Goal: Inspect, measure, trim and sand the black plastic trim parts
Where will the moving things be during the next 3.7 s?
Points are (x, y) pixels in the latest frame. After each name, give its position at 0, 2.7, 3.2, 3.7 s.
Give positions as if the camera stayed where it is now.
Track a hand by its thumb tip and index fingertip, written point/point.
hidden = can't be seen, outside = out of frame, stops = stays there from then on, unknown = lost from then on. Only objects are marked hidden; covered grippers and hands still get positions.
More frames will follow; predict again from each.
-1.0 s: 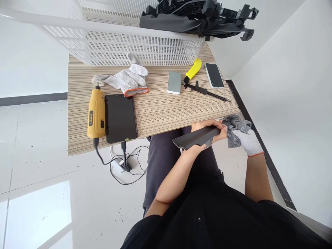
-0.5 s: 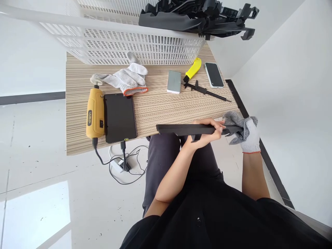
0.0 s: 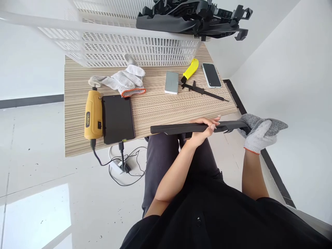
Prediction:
long black plastic trim strip: (200, 128) (211, 122) (207, 108) (208, 113)
grey knitted cloth: (262, 125) (190, 89) hidden hidden
left hand: (216, 125)/(213, 129) (233, 137)/(224, 139) (233, 134)/(224, 139) (230, 137)/(222, 140)
right hand: (235, 119)/(237, 121) (187, 100)/(186, 82) unknown

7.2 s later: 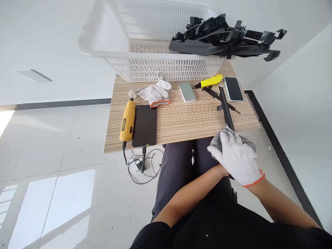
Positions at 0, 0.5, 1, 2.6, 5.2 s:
long black plastic trim strip: hidden hidden (228, 135) (221, 131) hidden
grey knitted cloth: (228, 139) (219, 123) (211, 108) (209, 102) (220, 128)

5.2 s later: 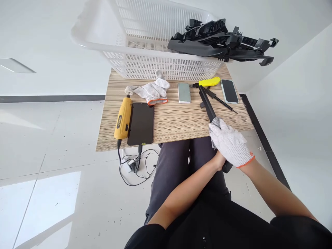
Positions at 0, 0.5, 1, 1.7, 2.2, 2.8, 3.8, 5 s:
long black plastic trim strip: hidden hidden hidden (213, 123) (213, 128) (212, 135) (165, 145) (67, 165)
grey knitted cloth: (216, 129) (217, 131) (218, 122) (230, 121) (231, 124) (232, 129) (227, 157) hidden
right hand: (215, 139)/(218, 124) (226, 142)/(239, 128) (207, 125)/(206, 112) (206, 113)/(200, 110) unknown

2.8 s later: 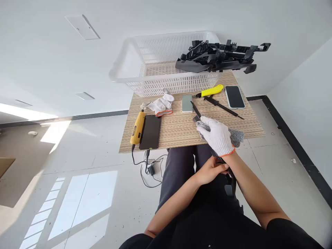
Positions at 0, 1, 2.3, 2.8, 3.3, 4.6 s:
long black plastic trim strip: (212, 142) (162, 150) (89, 159) (115, 131) (111, 118) (166, 127)
grey knitted cloth: (231, 136) (224, 165) hidden (207, 132) stops
left hand: (230, 165)/(228, 158) (208, 160)/(200, 154) (168, 178)/(167, 177) (163, 149)/(160, 152) (175, 157)/(172, 149) (188, 158)/(189, 152)
right hand: (199, 126)/(200, 118) (221, 153)/(217, 143) unknown

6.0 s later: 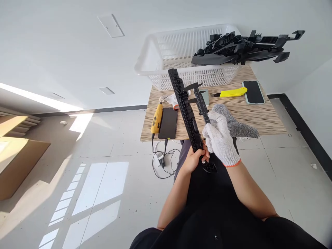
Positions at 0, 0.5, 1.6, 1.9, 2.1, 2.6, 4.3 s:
long black plastic trim strip: (189, 119) (190, 117) (190, 116) (188, 117) (189, 116) (182, 121) (182, 123)
black caliper: (202, 107) (201, 106) (203, 106) (235, 111) (227, 115) (209, 138) (214, 134)
left hand: (205, 152)/(207, 151) (206, 153)/(204, 155) (205, 153)/(204, 153) (204, 151)/(206, 145) (204, 152)/(206, 145) (203, 145)/(203, 142) (203, 144)/(203, 141)
right hand: (206, 123)/(208, 115) (206, 126)/(205, 112) (208, 128)/(209, 111) (219, 137)/(242, 115) (220, 136)/(232, 118) (216, 154)/(220, 146) (225, 156)/(223, 140)

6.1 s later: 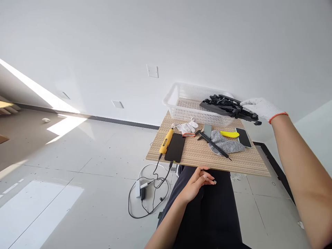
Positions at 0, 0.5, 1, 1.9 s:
left hand: (206, 174)/(208, 169) (208, 174)/(210, 173) (209, 175)/(211, 175) (210, 175)/(212, 177)

